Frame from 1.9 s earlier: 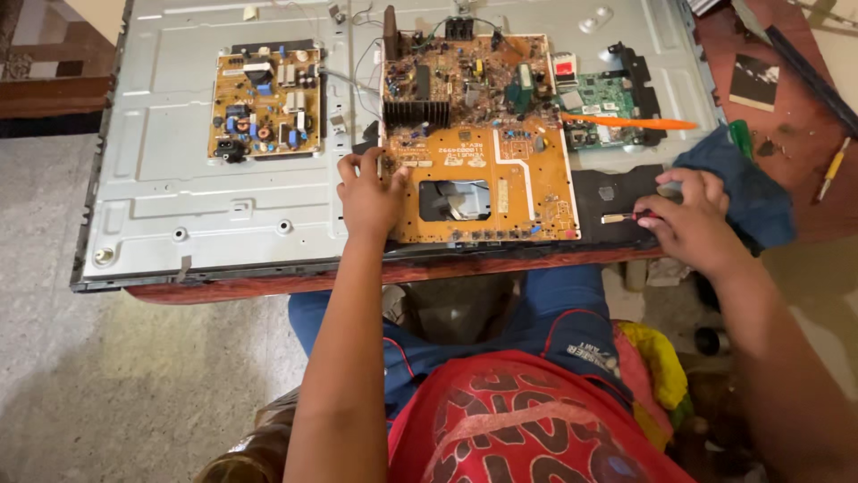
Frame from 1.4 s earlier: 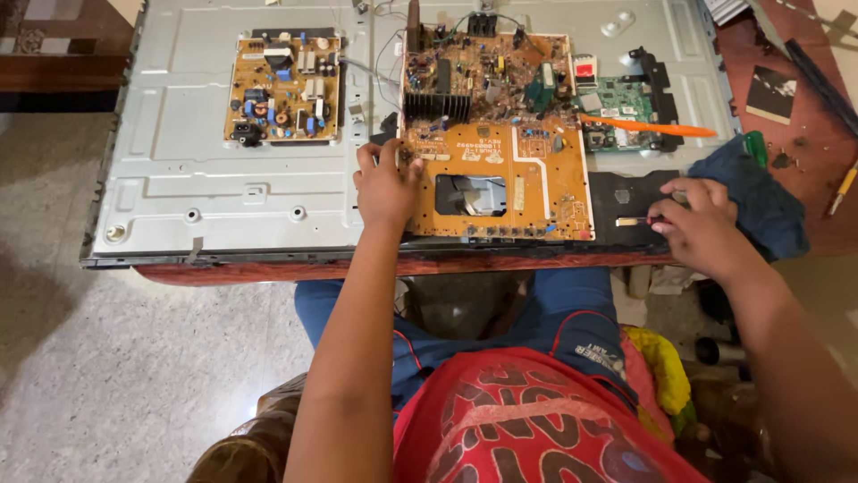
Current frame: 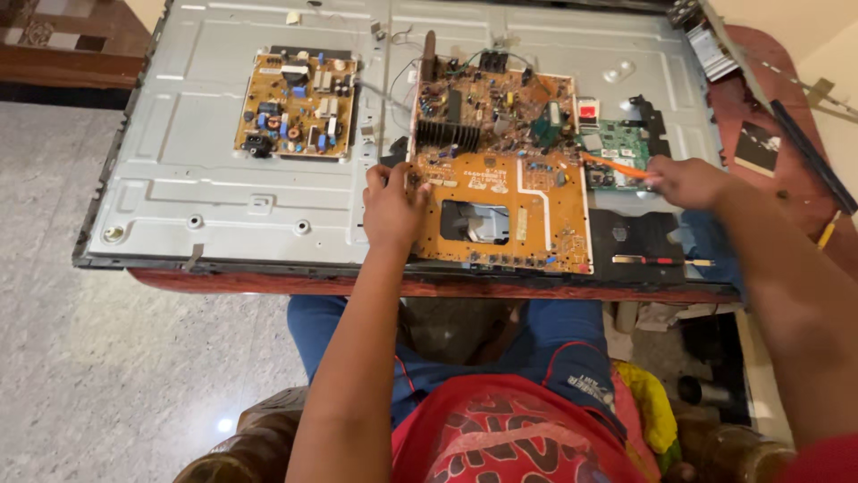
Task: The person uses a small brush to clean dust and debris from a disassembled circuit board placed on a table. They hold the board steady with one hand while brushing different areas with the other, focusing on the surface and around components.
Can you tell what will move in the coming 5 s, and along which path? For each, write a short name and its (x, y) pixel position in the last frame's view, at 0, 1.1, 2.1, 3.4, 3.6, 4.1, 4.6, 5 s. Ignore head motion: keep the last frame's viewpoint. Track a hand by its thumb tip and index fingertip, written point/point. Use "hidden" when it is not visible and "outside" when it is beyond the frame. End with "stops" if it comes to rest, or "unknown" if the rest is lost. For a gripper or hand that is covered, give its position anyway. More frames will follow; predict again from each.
orange toothbrush: (627, 170) hidden (563, 195) (533, 241) (536, 286) (539, 318) (515, 315) (502, 280)
left hand: (427, 190)/(408, 168) (425, 189)/(406, 167) (424, 180)/(409, 165) (427, 185)/(411, 168) (430, 182)/(414, 162) (491, 239)/(475, 218) (488, 272)/(468, 245) (491, 269)/(472, 249)
right hand: (649, 182)/(653, 176) (628, 230)/(636, 226) (584, 217)/(590, 210) (534, 271)/(538, 280) (532, 309)/(526, 303) (563, 357)/(534, 346) (528, 320)/(505, 314) (516, 318)/(493, 313)

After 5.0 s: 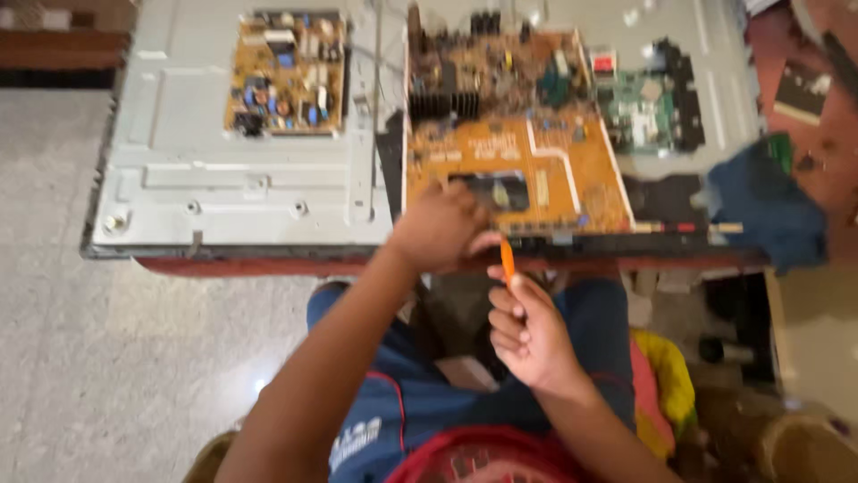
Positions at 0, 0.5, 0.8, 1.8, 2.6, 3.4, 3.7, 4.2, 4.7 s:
orange toothbrush: (507, 255) (515, 261) (526, 241) (557, 209) (572, 176) (576, 168) (600, 188) (585, 130) (576, 136)
large orange circuit board: (504, 123) (508, 131) (513, 118) (497, 139) (477, 143) (483, 148) (489, 134) stops
left hand: (495, 244)/(475, 222) (488, 238)/(469, 223) (488, 233)/(467, 221) (461, 211)/(431, 170) (411, 245)/(383, 189) (503, 233)/(488, 204) (496, 232)/(481, 220) stops
right hand: (522, 295)/(498, 290) (531, 298)/(512, 298) (526, 278)/(518, 288) (576, 241)/(573, 232) (593, 213)/(596, 210) (596, 206)/(605, 194) (608, 215)/(610, 217) (598, 170)/(598, 169) (586, 167)/(596, 166)

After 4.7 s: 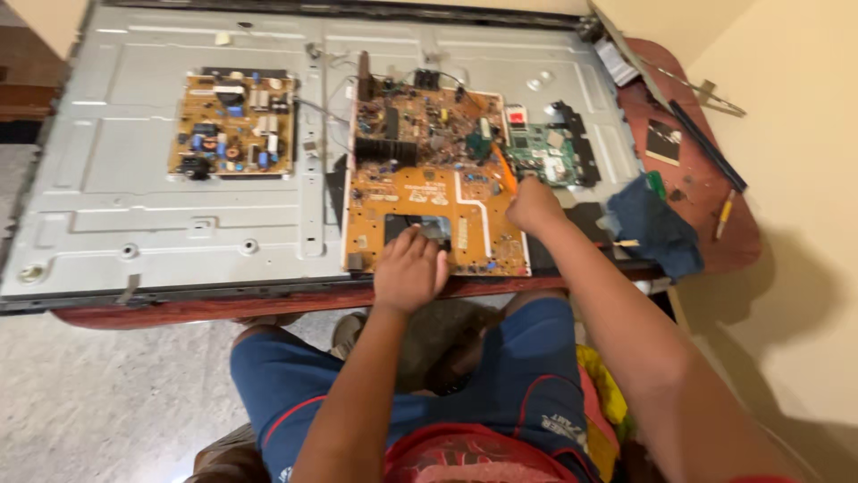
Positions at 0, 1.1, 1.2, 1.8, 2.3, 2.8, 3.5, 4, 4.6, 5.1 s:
orange toothbrush: (508, 174) (511, 151) (505, 149) (498, 112) (521, 103) (513, 254) (465, 186) (466, 181) (498, 197) (513, 243)
left hand: (444, 256)/(432, 246) (447, 253)/(434, 246) (448, 252)/(435, 243) (447, 250)/(435, 242) (446, 244)/(434, 244) (447, 242)/(437, 240) (450, 241)/(436, 241) stops
right hand: (519, 200)/(526, 199) (519, 180)/(521, 172) (515, 166)/(515, 165) (510, 130)/(507, 125) (532, 140)/(532, 141) (530, 288)/(529, 270) (472, 227)/(477, 224) (470, 210)/(479, 211) (502, 226)/(509, 226) (526, 277)/(533, 268)

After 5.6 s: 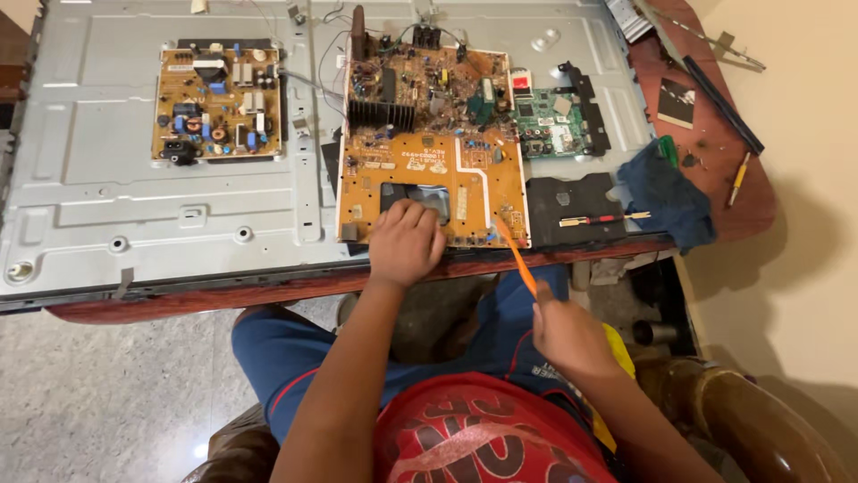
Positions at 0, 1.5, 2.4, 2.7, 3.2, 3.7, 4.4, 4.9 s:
orange toothbrush: (524, 271) (525, 271) (526, 272) (641, 258) (697, 174) (579, 157) (608, 160) (574, 161)
right hand: (538, 310)/(544, 284) (529, 308)/(519, 295) (544, 320)/(548, 276) (616, 292)/(618, 278) (669, 156)/(641, 218) (552, 151)/(551, 189) (570, 149)/(565, 183) (547, 153)/(549, 185)

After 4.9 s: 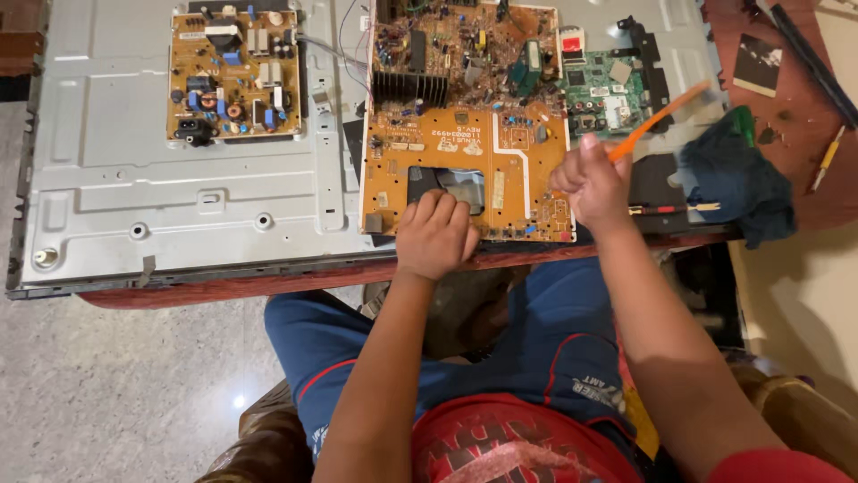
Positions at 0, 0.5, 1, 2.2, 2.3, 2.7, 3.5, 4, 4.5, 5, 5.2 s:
orange toothbrush: (629, 142) (590, 144) (668, 132) (649, 126) (592, 134) (599, 136) (651, 110) (634, 131) (619, 128) (614, 140) (638, 142)
right hand: (596, 132)/(595, 169) (556, 154)/(570, 184) (604, 129)/(597, 170) (594, 126)/(587, 164) (568, 133)/(569, 164) (573, 126)/(580, 154) (614, 114)/(609, 158) (596, 129)/(595, 171) (584, 124)/(585, 165) (584, 134)/(583, 173) (598, 133)/(588, 174)

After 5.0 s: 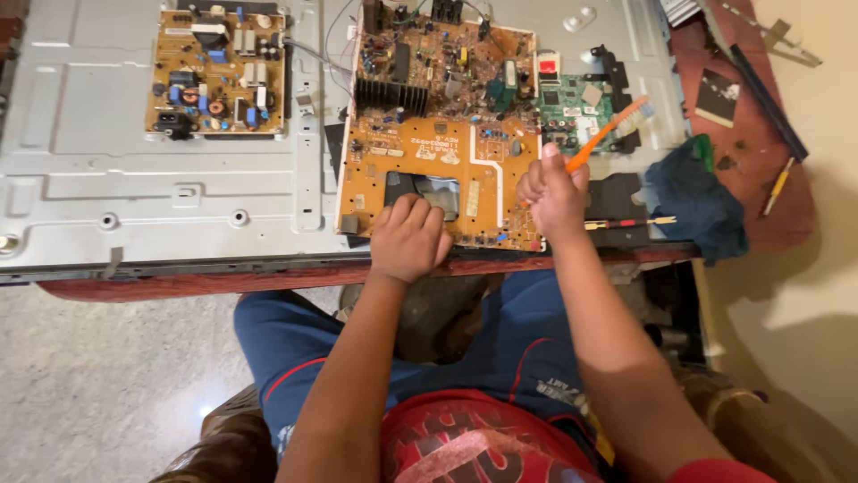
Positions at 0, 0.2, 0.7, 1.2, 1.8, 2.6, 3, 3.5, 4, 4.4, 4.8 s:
orange toothbrush: (585, 154) (606, 156) (577, 149) (621, 157) (624, 155) (606, 150) (618, 153) (604, 198) (586, 190) (570, 191) (546, 188)
right hand: (557, 147)/(556, 184) (569, 146)/(560, 186) (554, 144)/(555, 180) (573, 149)/(565, 190) (587, 143)/(579, 178) (576, 137)/(568, 171) (615, 160)/(580, 171) (581, 218)/(568, 231) (583, 205)/(561, 218) (564, 209)/(548, 227) (532, 213)/(528, 230)

